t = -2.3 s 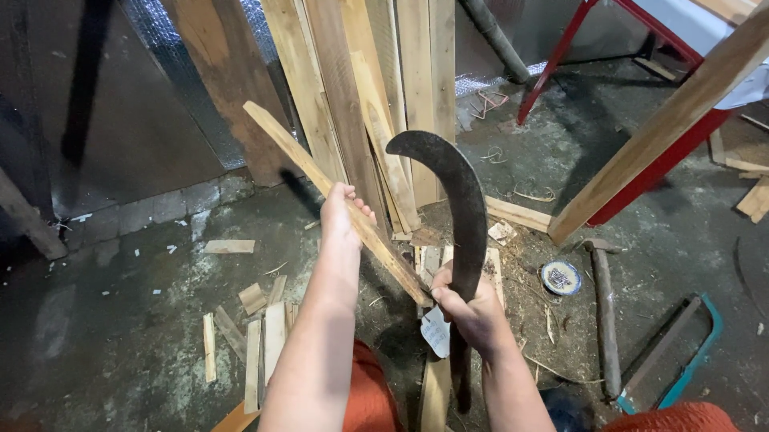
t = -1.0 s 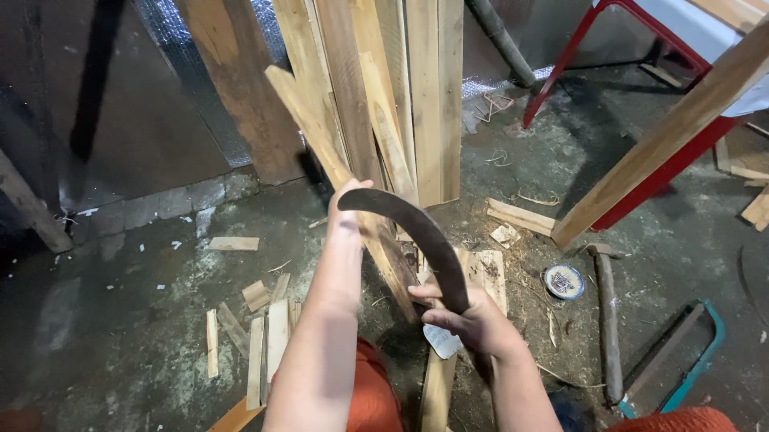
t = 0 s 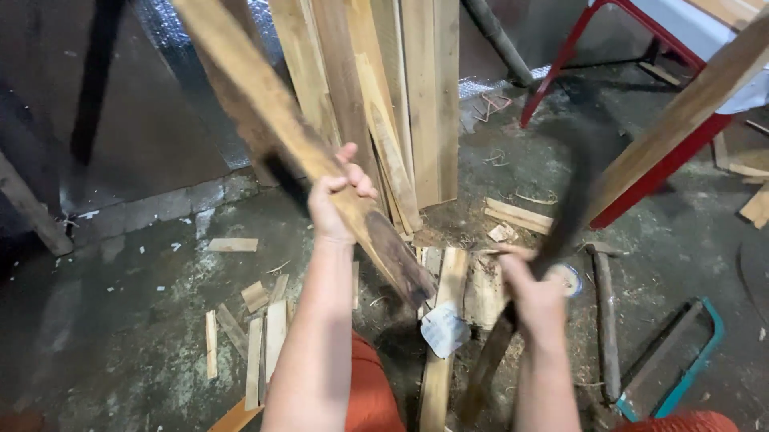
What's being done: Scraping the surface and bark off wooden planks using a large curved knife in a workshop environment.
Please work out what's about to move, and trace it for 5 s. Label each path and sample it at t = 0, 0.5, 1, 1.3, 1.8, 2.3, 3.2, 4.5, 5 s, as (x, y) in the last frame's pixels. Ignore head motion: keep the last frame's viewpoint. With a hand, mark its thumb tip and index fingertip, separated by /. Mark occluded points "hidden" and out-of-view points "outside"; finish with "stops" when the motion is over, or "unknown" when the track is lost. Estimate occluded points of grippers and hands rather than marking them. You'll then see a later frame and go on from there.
long wooden plank with dark bark end: (324, 172) (315, 186) (332, 193) (330, 195) (332, 193) (345, 184) (320, 172) (275, 181) (268, 188)
large curved knife: (555, 246) (470, 265) (467, 263) (464, 266) (474, 264) (557, 248) (476, 252) (402, 260) (420, 260)
left hand: (344, 180)/(352, 146) (323, 181)/(333, 162) (343, 183)/(351, 170) (340, 183)/(346, 171) (341, 184)/(347, 170) (360, 184)/(369, 162) (337, 182)/(336, 137) (323, 189)/(304, 161) (325, 196)/(304, 171)
right hand: (494, 252)/(503, 264) (420, 300)/(427, 264) (426, 305)/(429, 275) (422, 294)/(422, 270) (441, 275)/(432, 270) (508, 248)/(509, 260) (455, 260)/(447, 284) (399, 283)/(404, 290) (417, 270)/(418, 281)

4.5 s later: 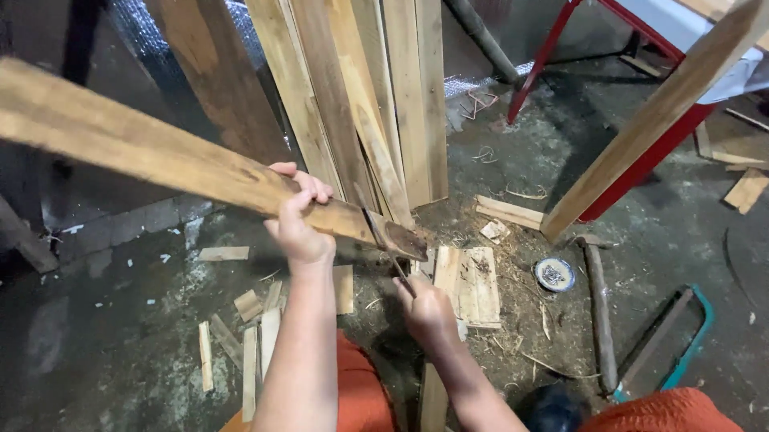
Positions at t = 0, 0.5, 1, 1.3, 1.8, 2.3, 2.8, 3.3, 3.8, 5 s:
long wooden plank with dark bark end: (258, 188) (250, 197) (265, 199) (262, 208) (266, 212) (245, 226) (231, 206) (248, 198) (235, 213) (240, 196)
large curved knife: (394, 260) (413, 259) (409, 260) (416, 257) (412, 267) (422, 266) (399, 265) (417, 267) (413, 259) (457, 254)
left hand: (308, 194)/(287, 167) (310, 201)/(287, 177) (324, 206)/(300, 185) (322, 212)/(299, 188) (331, 220)/(305, 198) (311, 236)/(291, 202) (271, 202)/(260, 187) (280, 190)/(277, 180) (263, 203)/(253, 191) (255, 194)/(259, 181)
right hand: (392, 284)/(398, 290) (410, 270)/(411, 280) (406, 278)/(409, 291) (416, 276)/(417, 293) (404, 284)/(409, 307) (420, 291)/(422, 308) (398, 283)/(402, 285) (407, 278)/(409, 285) (412, 280)/(415, 287) (441, 266)/(443, 262)

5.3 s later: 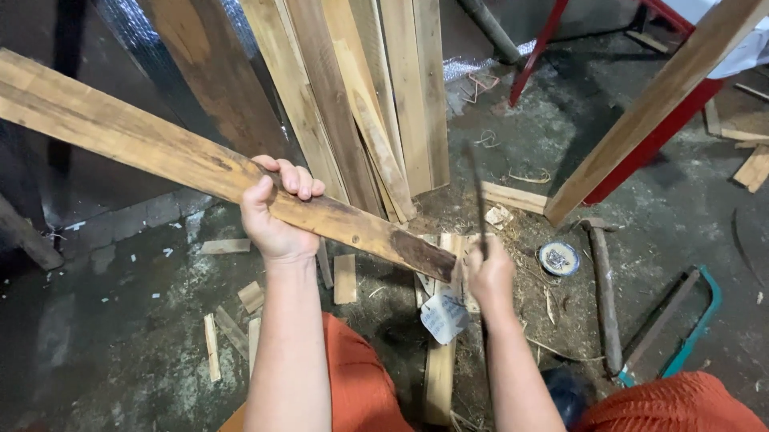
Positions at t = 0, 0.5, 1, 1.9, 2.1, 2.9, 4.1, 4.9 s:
long wooden plank with dark bark end: (246, 182) (221, 188) (230, 186) (237, 189) (241, 188) (260, 191) (274, 178) (240, 189)
large curved knife: (483, 234) (490, 288) (470, 279) (484, 319) stops
piece of sandpaper with white printed back: (443, 317) (443, 317) (443, 317) (453, 288) (462, 296) (497, 235) (509, 216) (498, 255)
short pale wooden plank: (441, 350) (441, 350) (441, 350) (443, 314) (444, 317) (477, 276) (516, 300) (512, 303)
left hand: (267, 181)/(270, 168) (230, 178)/(235, 151) (235, 175)/(237, 153) (251, 171)/(249, 160) (253, 173)/(252, 161) (266, 171)/(266, 164) (277, 164)/(297, 155) (233, 177)/(260, 169)
right hand: (467, 253)/(471, 250) (488, 316)/(509, 311) (478, 305)/(490, 297) (428, 331)/(445, 326) (426, 346)/(450, 320) (477, 293)/(485, 284) (491, 257)/(506, 241) (489, 280)/(494, 259)

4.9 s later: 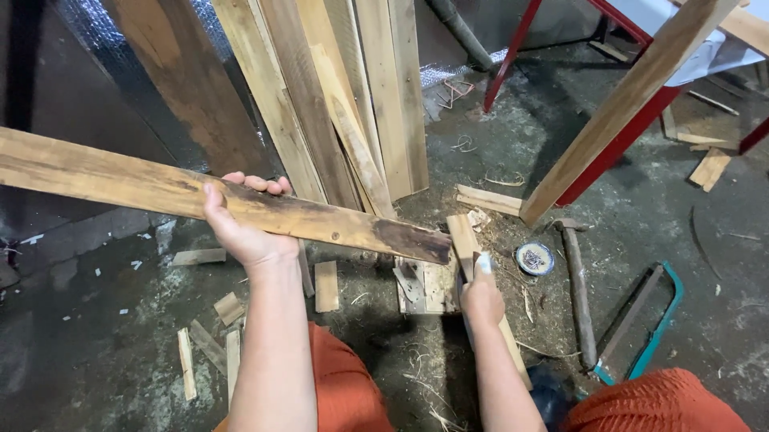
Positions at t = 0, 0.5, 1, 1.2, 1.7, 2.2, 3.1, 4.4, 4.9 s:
long wooden plank with dark bark end: (216, 199) (219, 196) (220, 195) (222, 192) (232, 190) (235, 192) (243, 197) (212, 211) (225, 207)
piece of sandpaper with white printed back: (483, 264) (459, 275) (457, 276) (454, 276) (478, 265) (479, 267) (489, 272) (469, 283) (463, 282)
left hand: (208, 187)/(237, 178) (210, 184)/(241, 176) (208, 183)/(241, 175) (216, 181)/(247, 172) (231, 177)/(258, 171) (230, 176)/(258, 171) (234, 182)/(259, 181) (189, 195)/(219, 186) (208, 193)/(236, 183)
right hand: (470, 284)/(474, 263) (456, 250)/(454, 239) (451, 250)/(447, 249) (455, 247)/(450, 250) (423, 264)/(424, 257) (434, 258)/(436, 262) (418, 259)/(418, 256) (464, 239)/(458, 235) (456, 247)/(459, 258)

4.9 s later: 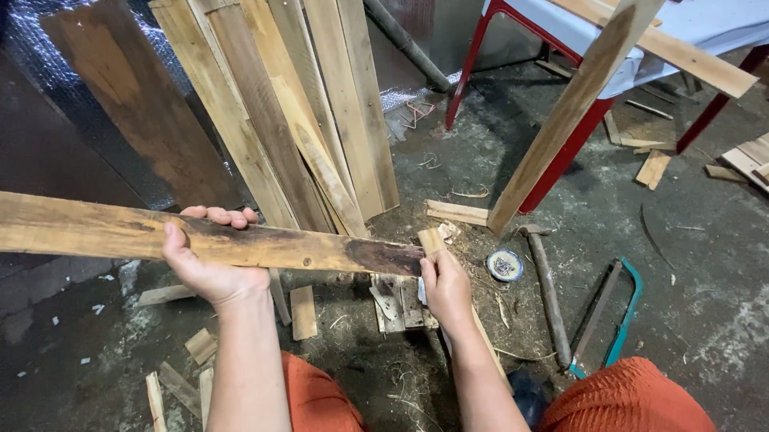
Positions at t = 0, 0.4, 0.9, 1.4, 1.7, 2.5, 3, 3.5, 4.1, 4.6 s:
long wooden plank with dark bark end: (186, 239) (189, 237) (193, 235) (197, 233) (197, 234) (188, 237) (236, 214) (296, 244) (286, 261) (289, 264)
large curved knife: (424, 335) (424, 335) (424, 335) (424, 335) (424, 335) (424, 335) (441, 312) (447, 295) (379, 268) (374, 247)
piece of sandpaper with white printed back: (424, 290) (422, 290) (421, 279) (420, 291) (450, 280) (432, 285) (497, 271) stops
short pale wooden plank: (477, 322) (477, 322) (477, 322) (477, 322) (477, 322) (477, 322) (477, 322) (478, 298) (487, 306) (487, 306)
left hand: (168, 226)/(197, 214) (175, 226)/(203, 214) (179, 223)/(208, 212) (184, 222)/(212, 209) (183, 222)/(211, 210) (173, 222)/(201, 211) (253, 202)/(269, 211) (332, 243)/(316, 229) (318, 265)/(306, 247) (324, 266)/(314, 249)
right hand: (424, 259)/(429, 270) (419, 254)/(420, 261) (408, 260)/(409, 264) (411, 265)/(412, 261) (396, 271)/(392, 255) (445, 251)/(445, 248) (440, 344)/(455, 327) (445, 338)/(453, 330) (390, 314)/(389, 316) (377, 305)/(380, 312)

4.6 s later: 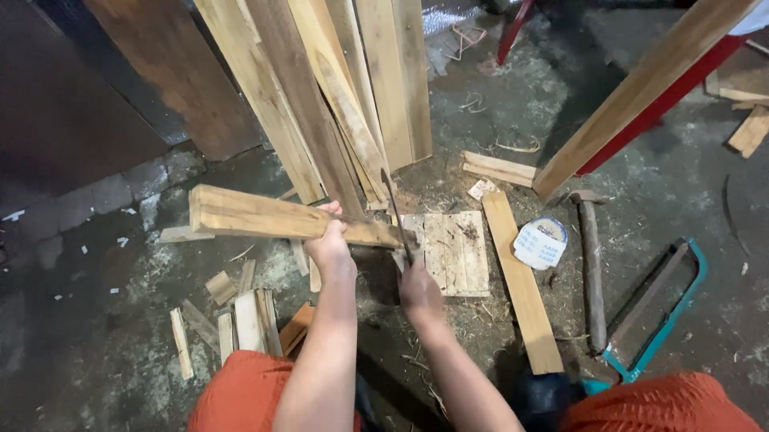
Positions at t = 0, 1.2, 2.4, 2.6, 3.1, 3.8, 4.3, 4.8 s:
long wooden plank with dark bark end: (306, 223) (307, 221) (304, 221) (306, 221) (313, 219) (247, 216) (193, 233) (200, 240)
large curved knife: (402, 238) (416, 242) (417, 237) (419, 244) (425, 243) (491, 265) (514, 283) (408, 283)
left hand: (344, 228)/(334, 209) (341, 225)/(332, 208) (343, 225)/(328, 206) (341, 225)/(326, 206) (359, 225)/(347, 207) (317, 227)/(296, 186) (287, 238)/(258, 200) (288, 246)/(261, 204)
right hand: (399, 276)/(403, 283) (406, 287)/(413, 278) (411, 277)/(411, 277) (416, 273)/(419, 273) (409, 258)/(411, 251) (418, 238)/(441, 197) (458, 227)/(473, 200) (397, 253)/(411, 208)

